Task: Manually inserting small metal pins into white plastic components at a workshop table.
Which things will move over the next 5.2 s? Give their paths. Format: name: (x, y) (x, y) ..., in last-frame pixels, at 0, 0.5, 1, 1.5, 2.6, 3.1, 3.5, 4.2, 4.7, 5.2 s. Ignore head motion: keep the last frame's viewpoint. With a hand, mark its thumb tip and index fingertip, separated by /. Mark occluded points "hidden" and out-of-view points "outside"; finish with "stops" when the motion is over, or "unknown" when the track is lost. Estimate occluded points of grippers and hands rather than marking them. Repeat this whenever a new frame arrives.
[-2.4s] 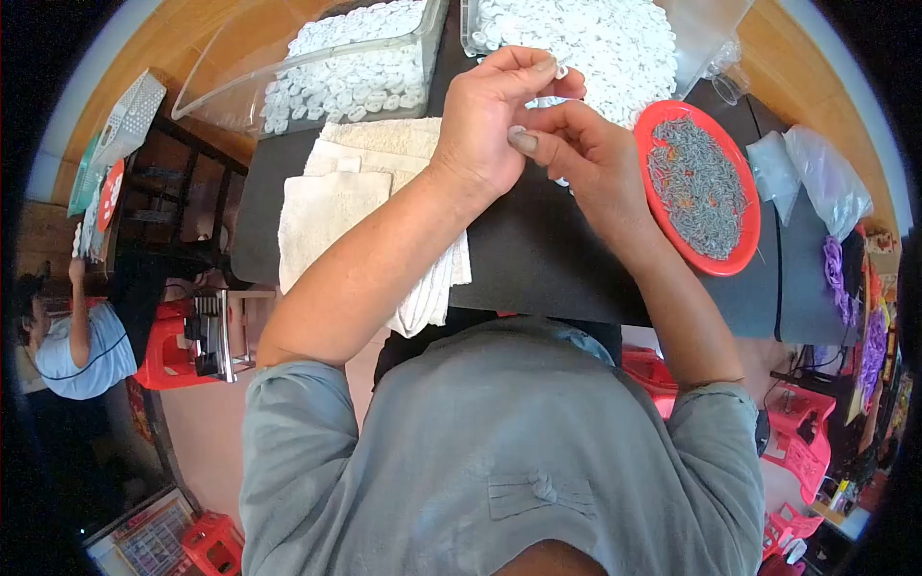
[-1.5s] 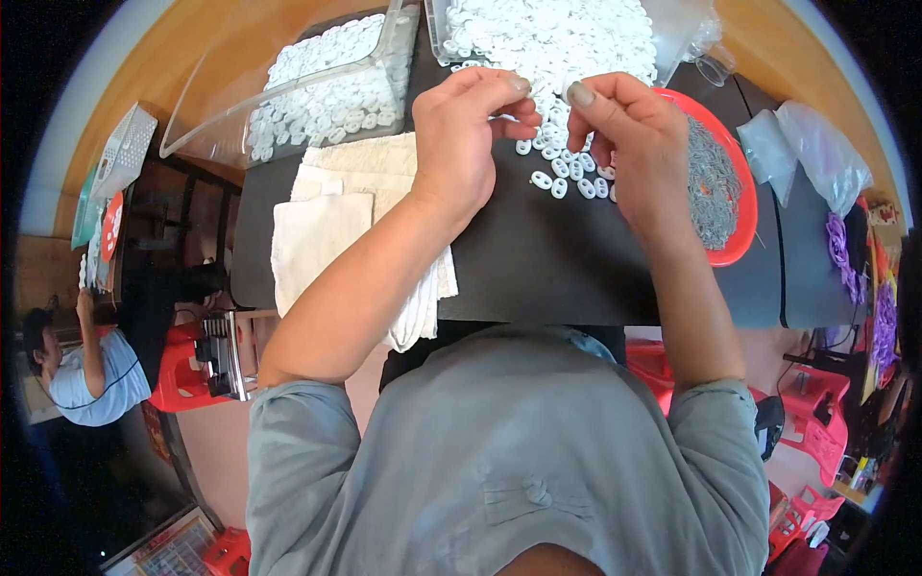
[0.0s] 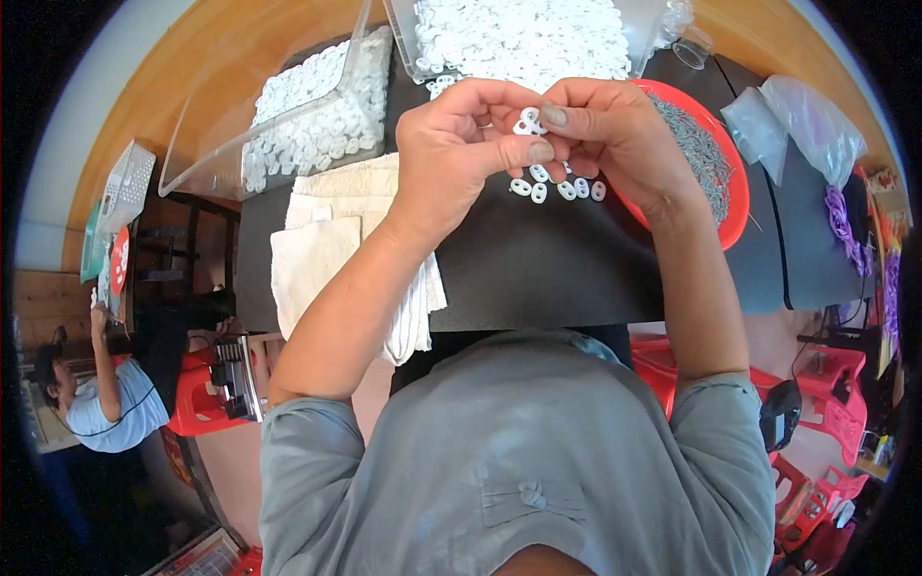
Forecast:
white oval plastic piece: (529, 118) (524, 133) (519, 140) (520, 124) (525, 111) (518, 113) (519, 112) (518, 118) (522, 112) (522, 106)
left hand: (545, 140)/(538, 103) (553, 159)/(536, 122) (545, 158)/(521, 137) (547, 144)/(527, 120) (516, 116)/(518, 131) (508, 116)/(509, 132) (509, 114)/(511, 132) (510, 119)/(507, 137) (511, 110)/(511, 130) (509, 102)/(506, 121)
right hand: (547, 107)/(546, 131) (538, 118)/(541, 146) (534, 129)/(532, 151) (533, 114)/(534, 134) (539, 101)/(533, 113) (534, 108)/(528, 123) (535, 105)/(529, 119) (528, 113)/(527, 130) (537, 98)/(535, 117) (530, 107)/(529, 123)

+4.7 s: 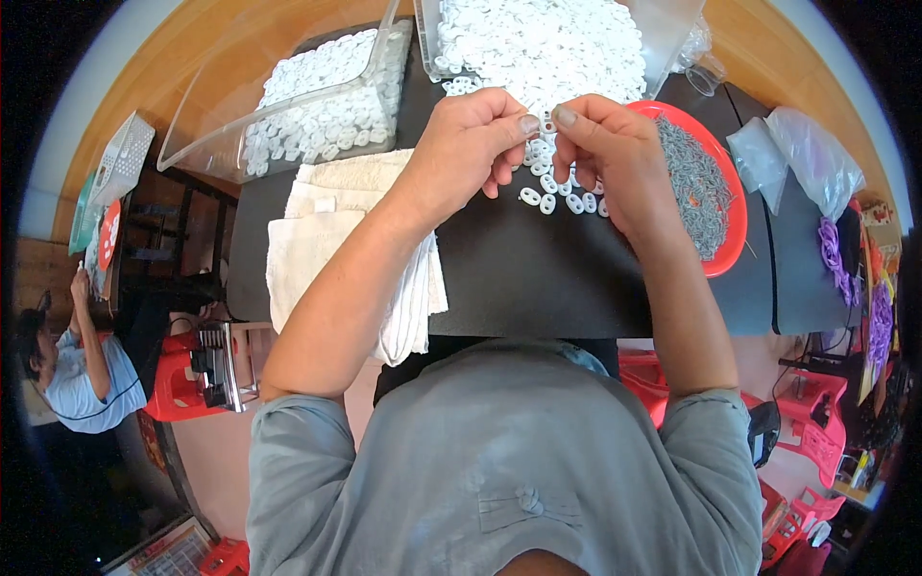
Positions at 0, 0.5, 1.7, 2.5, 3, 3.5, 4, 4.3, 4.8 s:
white oval plastic piece: (543, 124) (544, 117) hidden hidden (556, 146) (552, 150) (551, 158) (546, 144) hidden
left hand: (533, 120)/(530, 140) (532, 112)/(526, 130) (523, 89)/(510, 99) (526, 95)/(513, 103) (557, 166)/(555, 140) (555, 167)/(544, 145) (556, 174)/(547, 149) (555, 162)/(541, 133) (374, 5)/outside
right hand: (560, 112)/(554, 130) (552, 120)/(548, 135) (506, 203)/(518, 195) (518, 193)/(528, 184) (567, 135)/(578, 159) (573, 140)/(568, 164) (570, 149)/(564, 166) (569, 143)/(560, 157) (608, 109)/(593, 119)

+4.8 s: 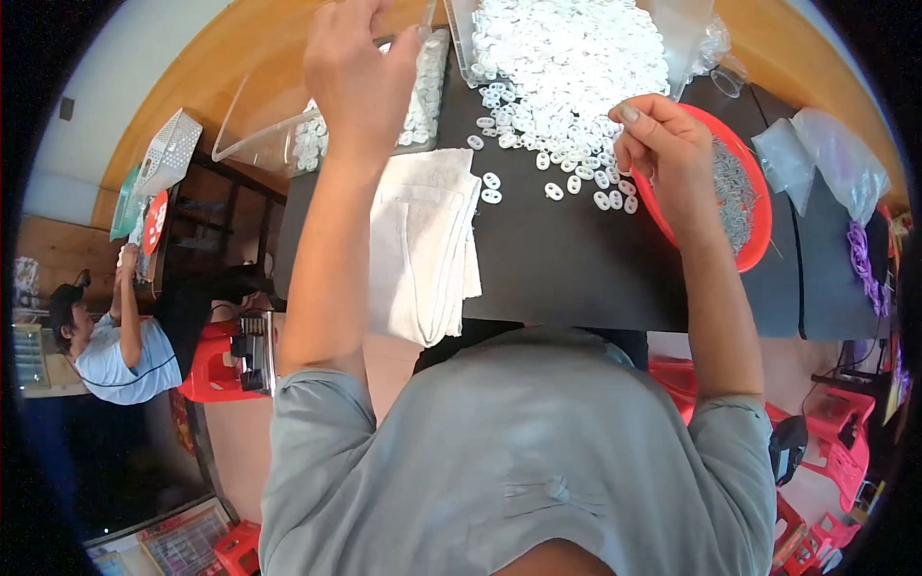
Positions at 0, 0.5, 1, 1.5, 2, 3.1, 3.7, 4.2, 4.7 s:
left hand: (411, 20)/(396, 8) (653, 550)/(668, 501) (598, 403)/(630, 352) (489, 195)/(495, 164) (507, 173)/(493, 127) (544, 153)/(543, 117) (578, 188)/(572, 154) (592, 182)/(595, 166) (594, 182)/(598, 166)
right hand: (628, 109)/(615, 120) (625, 110)/(612, 116) (636, 107)/(620, 111) (635, 111)/(623, 117) (638, 110)/(624, 117) (657, 99)/(643, 104) (686, 91)/(678, 97) (678, 174)/(685, 167) (694, 156)/(689, 156)

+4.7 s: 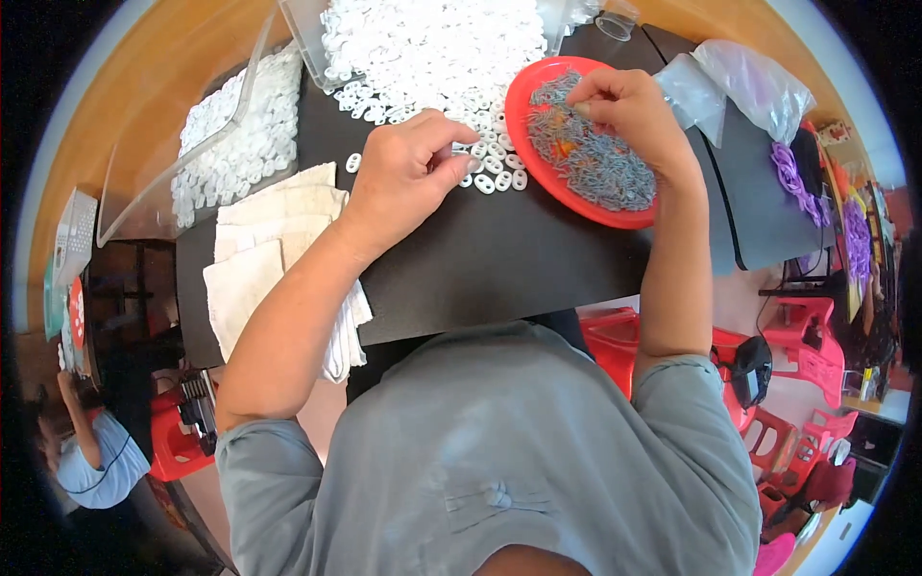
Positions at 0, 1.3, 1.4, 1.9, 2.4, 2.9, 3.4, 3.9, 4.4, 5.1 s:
small metal pin: (573, 107) (436, 94) (431, 92) (426, 101) (427, 106) (435, 96) (445, 86) (452, 63) (444, 70) (441, 77)
left hand: (467, 163)/(469, 145) (421, 102)/(425, 109) (417, 100)/(423, 110) (413, 101)/(424, 116) (418, 105)/(427, 122) (409, 176)/(430, 169) (406, 167)/(413, 161) (424, 142)/(428, 124) (407, 148)/(407, 147) (411, 154)/(409, 150)
right hand: (582, 107)/(577, 108) (446, 84)/(428, 66) (443, 89)/(426, 74) (445, 98)/(434, 90) (444, 104)/(437, 95) (451, 101)/(448, 93) (459, 88)/(455, 79) (463, 70)/(461, 65) (453, 78)/(456, 74) (450, 83)/(456, 75)

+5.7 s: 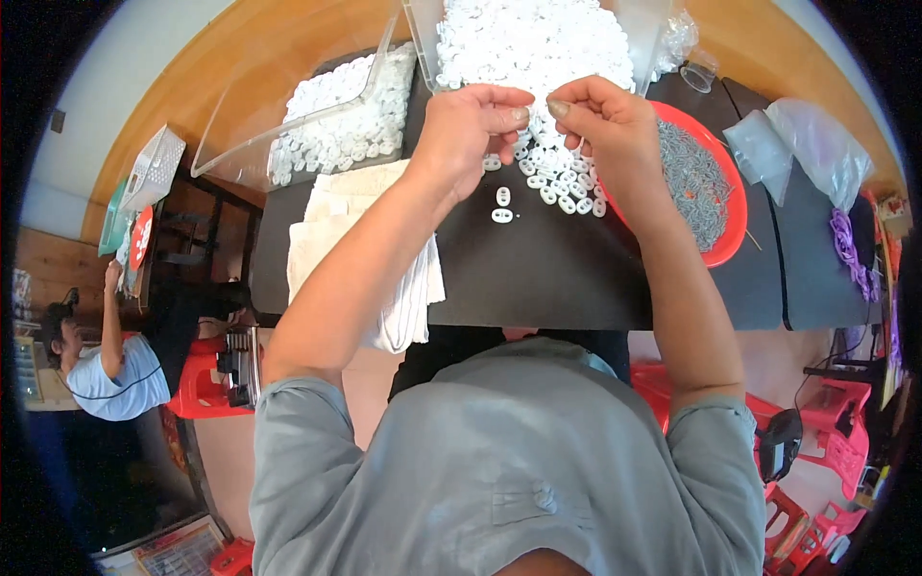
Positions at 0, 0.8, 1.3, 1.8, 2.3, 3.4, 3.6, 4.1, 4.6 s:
white oval plastic piece: (532, 112) (527, 112) (526, 118) (518, 123) (488, 95) hidden hidden hidden hidden
small metal pin: (546, 101) (537, 111) (533, 117) hidden hidden hidden hidden hidden hidden
left hand: (523, 113)/(527, 109) (522, 111)/(525, 111) (528, 117)/(529, 119) (518, 120)/(519, 119) (484, 95)/(485, 95) (501, 99)/(513, 93) (501, 105)/(513, 97) (541, 129)/(552, 137) (545, 130)/(550, 144)
right hand: (555, 108)/(552, 106) (545, 111)/(541, 114) (540, 117)/(541, 118) (547, 112)/(543, 100) (541, 142)/(535, 136) (552, 198)/(551, 193) (553, 195)/(551, 190) (570, 122)/(570, 114) (562, 130)/(566, 125)

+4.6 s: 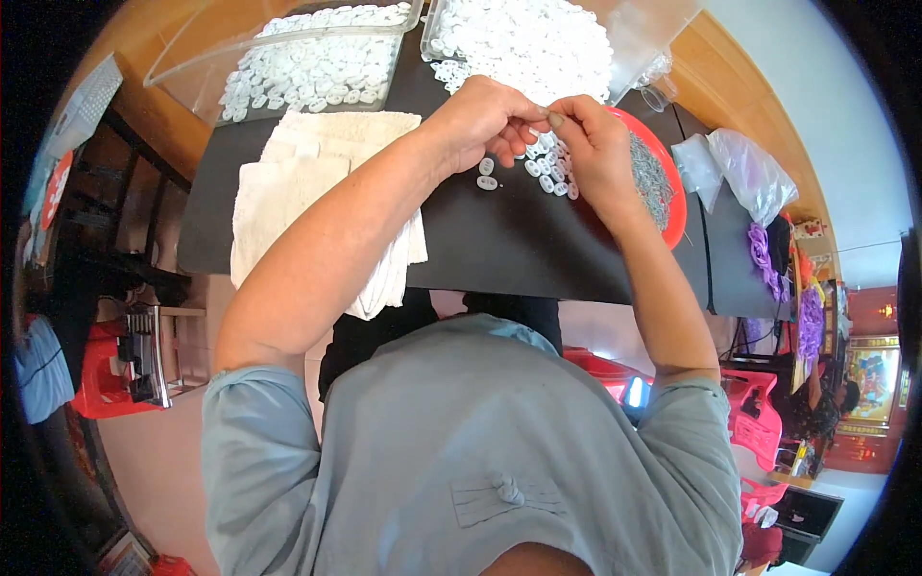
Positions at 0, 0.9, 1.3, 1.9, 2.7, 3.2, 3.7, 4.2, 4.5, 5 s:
left hand: (541, 114)/(540, 128) (531, 107)/(532, 123) (526, 96)/(532, 93) (524, 104)/(531, 83) (527, 100)/(527, 109) (524, 98)/(521, 108) stops
right hand: (553, 118)/(555, 115) (543, 116)/(543, 110) (549, 95)/(547, 96) (539, 94)/(532, 95) (544, 95)/(538, 94) (540, 103)/(537, 111) stops

